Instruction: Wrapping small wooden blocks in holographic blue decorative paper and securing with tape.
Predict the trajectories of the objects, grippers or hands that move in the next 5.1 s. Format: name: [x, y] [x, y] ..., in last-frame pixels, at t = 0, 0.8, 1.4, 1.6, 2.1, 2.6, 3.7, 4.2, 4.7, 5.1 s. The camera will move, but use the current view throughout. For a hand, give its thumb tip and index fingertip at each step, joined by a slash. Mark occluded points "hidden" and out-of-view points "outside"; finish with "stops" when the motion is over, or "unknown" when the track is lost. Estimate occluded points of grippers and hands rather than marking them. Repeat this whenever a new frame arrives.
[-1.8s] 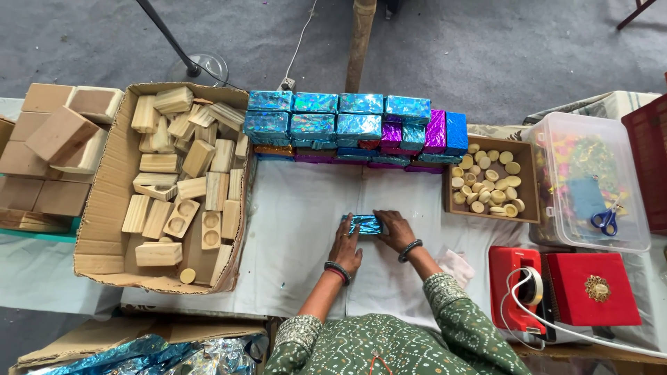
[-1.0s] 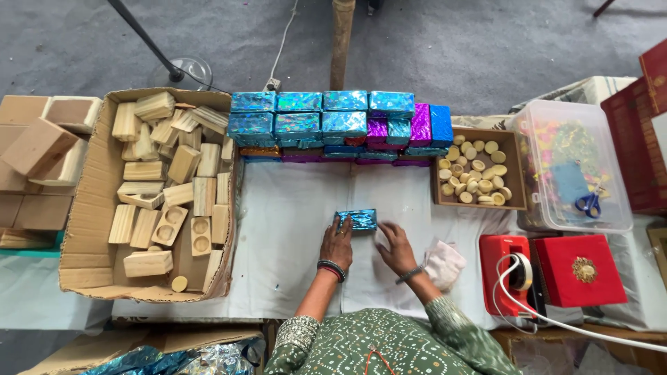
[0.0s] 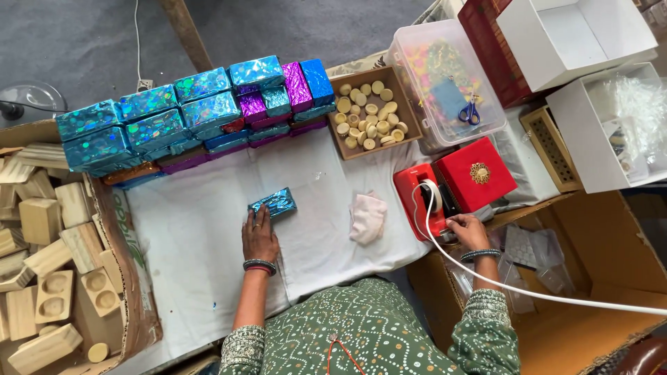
left hand: [272, 233]/[266, 208] [275, 231]/[269, 206] [273, 231]/[268, 205] [272, 231]/[267, 205] [269, 230]/[265, 205] [270, 237]/[268, 208] [270, 238]/[268, 207] [272, 240]/[267, 207] [272, 240]/[266, 208] [266, 221]/[257, 213]
right hand: [448, 221]/[450, 218] [455, 224]/[455, 225] [451, 235]/[456, 232] [449, 234]/[455, 230] [451, 245]/[460, 240] [288, 207]/[290, 200] [269, 200]/[267, 194] [267, 201]/[270, 191] [275, 186]/[283, 170] [293, 198]/[301, 196]

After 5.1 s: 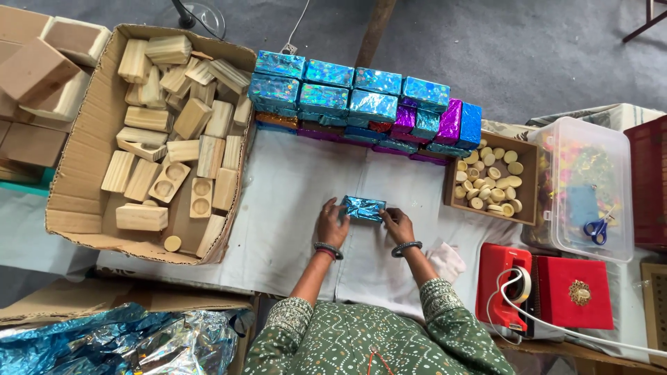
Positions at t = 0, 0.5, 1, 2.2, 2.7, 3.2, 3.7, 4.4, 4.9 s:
block wrapped in blue holographic paper: [364, 208] [365, 209] [364, 215] [389, 207] [425, 132] [422, 127] [423, 121] stops
left hand: [348, 216]/[344, 205] [341, 203]/[344, 203] [346, 220]/[338, 206] [353, 212]/[352, 208] [335, 234]/[341, 242] [335, 234]/[341, 242] [336, 233]/[341, 242] [336, 232]/[341, 241] [337, 228]/[341, 236]
right hand: [380, 210]/[385, 211] [385, 224]/[387, 204] [384, 225]/[386, 218] [405, 211]/[399, 214] [439, 136]/[433, 143] [435, 131]/[436, 137] [437, 125]/[437, 130] [439, 129]/[436, 130] [345, 235]/[343, 231]

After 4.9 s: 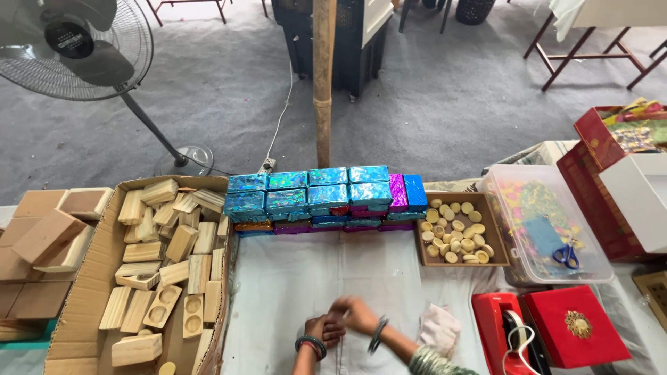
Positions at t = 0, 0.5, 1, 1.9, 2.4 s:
left hand: [329, 311]/[336, 318] [328, 307]/[338, 313] [328, 308]/[338, 313] [325, 305]/[336, 310] [326, 299]/[339, 305]
right hand: [333, 316]/[330, 312] outside/[299, 374] outside [288, 374]/outside [304, 347]/[303, 346]

